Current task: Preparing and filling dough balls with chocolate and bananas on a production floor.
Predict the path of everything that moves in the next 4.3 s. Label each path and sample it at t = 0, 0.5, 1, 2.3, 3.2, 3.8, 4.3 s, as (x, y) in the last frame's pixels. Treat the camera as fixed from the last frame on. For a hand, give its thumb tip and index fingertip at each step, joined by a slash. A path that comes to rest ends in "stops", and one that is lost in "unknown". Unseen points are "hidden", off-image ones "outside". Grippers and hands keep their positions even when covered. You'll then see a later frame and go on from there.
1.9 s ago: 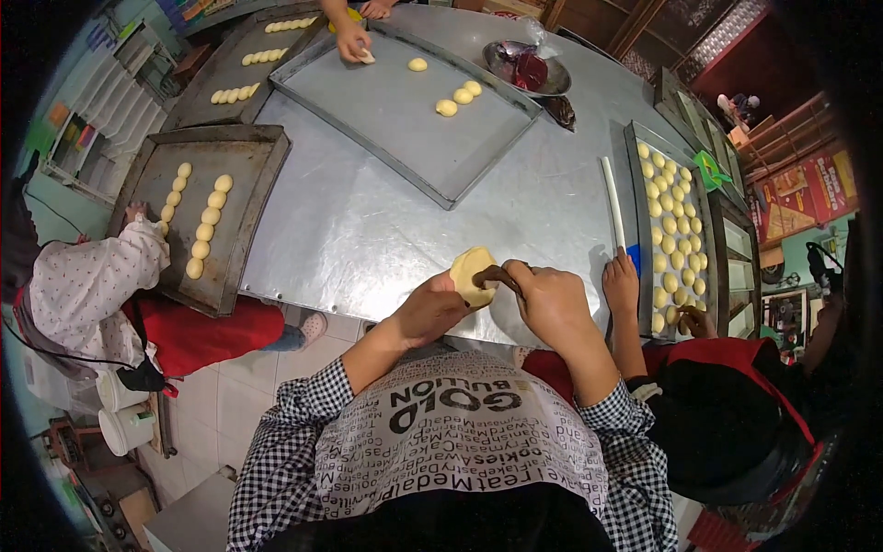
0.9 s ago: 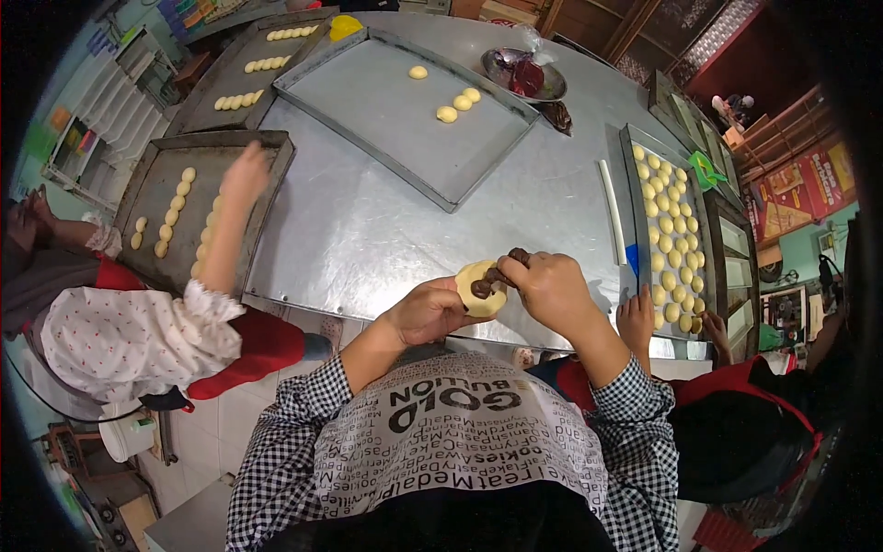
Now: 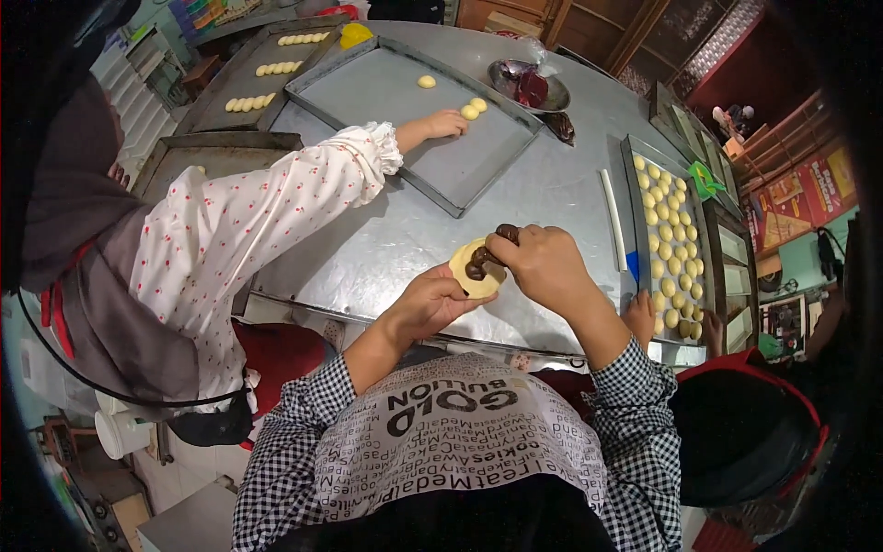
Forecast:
yellow dough piece: (476, 270) (465, 257) (459, 260) (445, 252) (404, 218) (455, 224) (456, 222)
plastic piping bag of chocolate: (502, 241) (495, 237) (497, 245) (481, 227) (422, 185) stops
left hand: (465, 292)/(490, 260) (455, 283)/(477, 246) (450, 285)/(472, 249) (403, 229)/(460, 235) (331, 208)/(417, 196) (377, 201)/(474, 204) (393, 210)/(467, 197)
right hand: (510, 258)/(502, 246) (504, 245)/(497, 231) (501, 242)/(483, 226) (493, 239)/(491, 224) (452, 261)/(456, 229) (475, 255)/(468, 246) (479, 237)/(482, 207)

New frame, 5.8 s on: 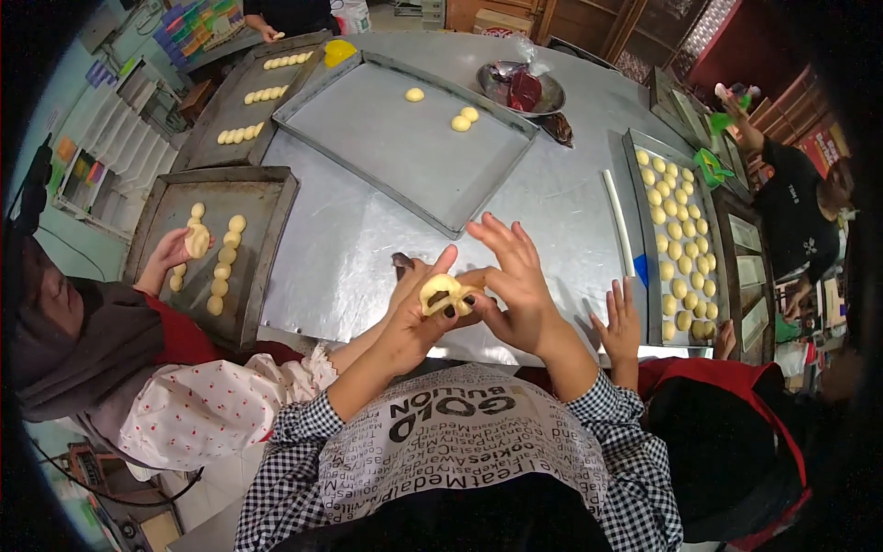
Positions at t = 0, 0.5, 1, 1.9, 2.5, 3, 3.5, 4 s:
yellow dough piece: (446, 295) (440, 293) (438, 297) (440, 303) (459, 330) (448, 331) (454, 319) (451, 307)
left hand: (453, 307)/(447, 251) (433, 295)/(445, 258) (395, 295)/(430, 263) (440, 312)/(448, 283) (455, 328)/(473, 319) (421, 310)/(462, 318) (423, 303)/(471, 306) (432, 294)/(463, 285)
right hand: (477, 293)/(474, 278) (476, 291)/(469, 275) (445, 316)/(448, 275) (462, 297)/(453, 288) (456, 307)/(454, 309) (469, 334)/(461, 325) (470, 323)/(467, 315) (472, 305)/(471, 300)

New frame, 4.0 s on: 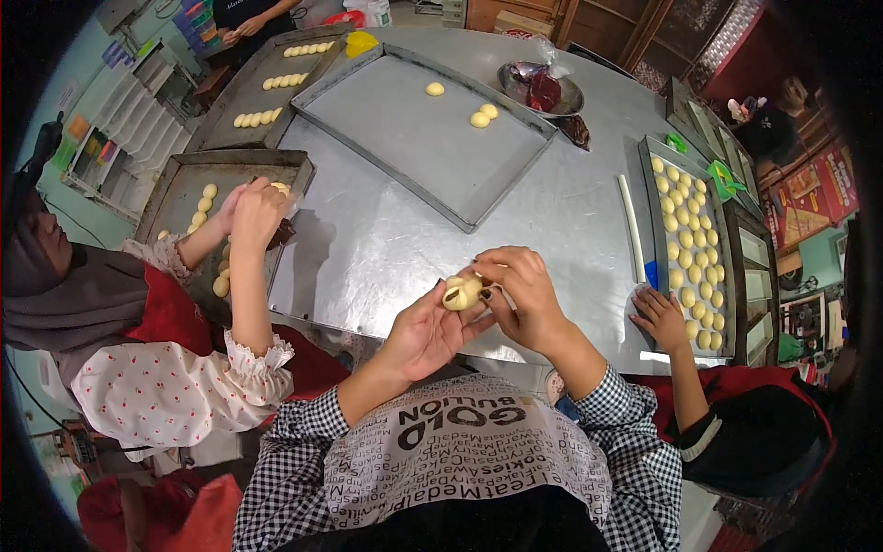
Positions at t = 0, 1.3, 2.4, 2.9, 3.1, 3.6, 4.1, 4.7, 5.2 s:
yellow dough piece: (462, 293) (455, 284) (458, 282) (467, 292) (468, 294) (397, 295) (375, 287) (467, 277) (503, 295)
left hand: (442, 278)/(476, 271) (435, 279)/(454, 246) (432, 272)/(456, 248) (433, 261)/(482, 265) (435, 260)/(485, 266) (363, 273)/(404, 267) (342, 267)/(380, 258) (447, 245)/(482, 251) (488, 263)/(518, 273)
right hand: (486, 291)/(486, 282) (477, 288)/(471, 268) (480, 283)/(473, 258) (491, 302)/(472, 285) (493, 305)/(478, 289) (468, 285)/(449, 265) (485, 270)/(470, 251) (620, 359)/(620, 341) (612, 387)/(612, 379)

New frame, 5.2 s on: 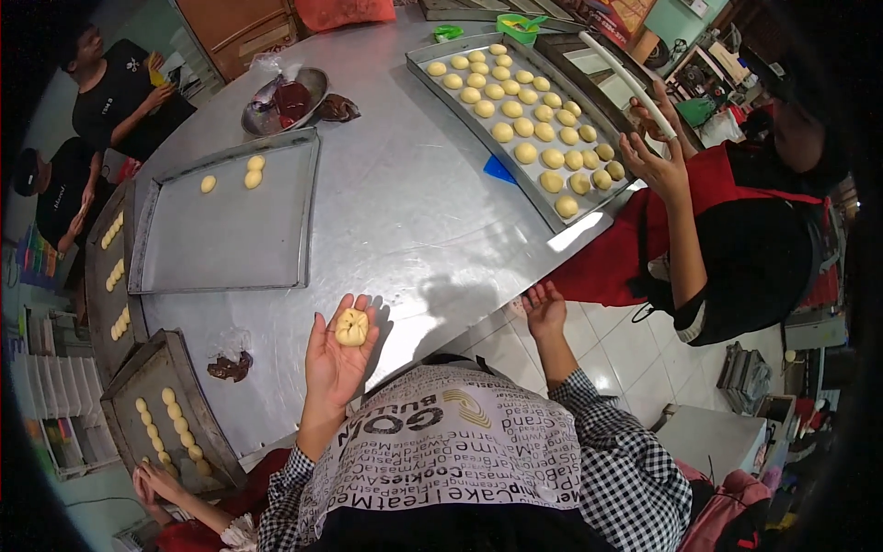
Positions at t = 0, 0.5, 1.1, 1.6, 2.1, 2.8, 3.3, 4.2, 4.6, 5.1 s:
yellow dough piece: (352, 327) (362, 328) (375, 328) (363, 339) (359, 345) (364, 350) (356, 352) (343, 366) (336, 372) (311, 387)
right hand: (551, 288)/(546, 279) (537, 289)/(531, 283) (493, 331)/(493, 328) (390, 343)/(380, 321) (376, 353)/(371, 340) (373, 340)/(371, 333) (366, 352)/(363, 343) (353, 365)/(343, 361) (347, 370)/(328, 365) (328, 384)/(309, 372)

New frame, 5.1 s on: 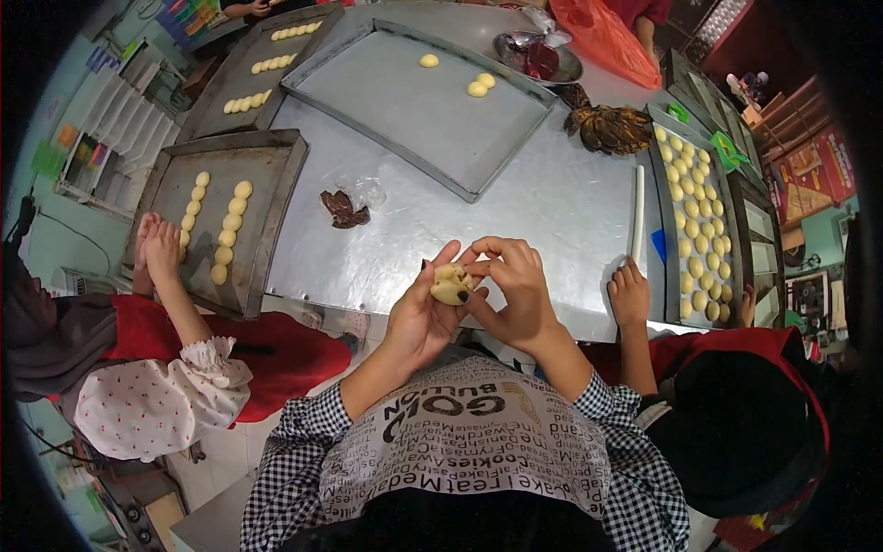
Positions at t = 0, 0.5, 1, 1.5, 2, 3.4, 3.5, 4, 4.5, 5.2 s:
yellow dough piece: (451, 284) (431, 279) (431, 281) (440, 282) (452, 286) (449, 275) (450, 270) (449, 274) (438, 266) (434, 263)
left hand: (425, 260)/(458, 245) (403, 259)/(433, 237) (402, 255)/(440, 243) (417, 254)/(457, 245) (427, 257)/(473, 251) (424, 261)/(445, 233) (427, 259)/(446, 233) (424, 251)/(455, 238) (404, 243)/(438, 224) (406, 239)/(439, 222)
right hand: (472, 293)/(470, 270) (460, 284)/(454, 271) (449, 288)/(435, 265) (462, 285)/(448, 268) (472, 288)/(462, 279) (468, 279)/(467, 264) (467, 275)/(467, 259) (463, 274)/(455, 266) (448, 269)/(458, 262) (454, 278)/(441, 253)

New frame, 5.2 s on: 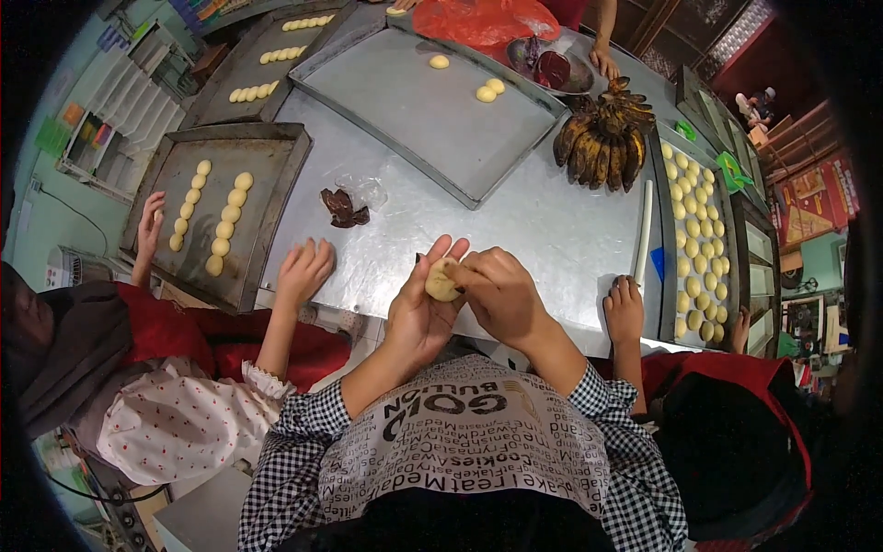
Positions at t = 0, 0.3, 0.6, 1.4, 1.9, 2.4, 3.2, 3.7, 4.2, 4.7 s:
yellow dough piece: (443, 280) (447, 280) (450, 275) (464, 263) (467, 271) (462, 299) (460, 289) (452, 286) (446, 280) (450, 277)
left hand: (417, 255)/(449, 237) (423, 256)/(453, 238) (419, 254)/(448, 234) (442, 235)/(471, 221) (449, 234)/(483, 227) (457, 268)/(485, 247) (448, 250)/(482, 244) (442, 246)/(476, 246) stops
right hand: (462, 295)/(452, 272) (463, 294)/(450, 274) (478, 276)/(479, 263) (482, 275)/(482, 263) (493, 284)/(490, 270) (479, 309)/(484, 290) (469, 312)/(477, 293) (462, 303)/(462, 284) (458, 296)/(458, 276) (464, 287)/(467, 274)

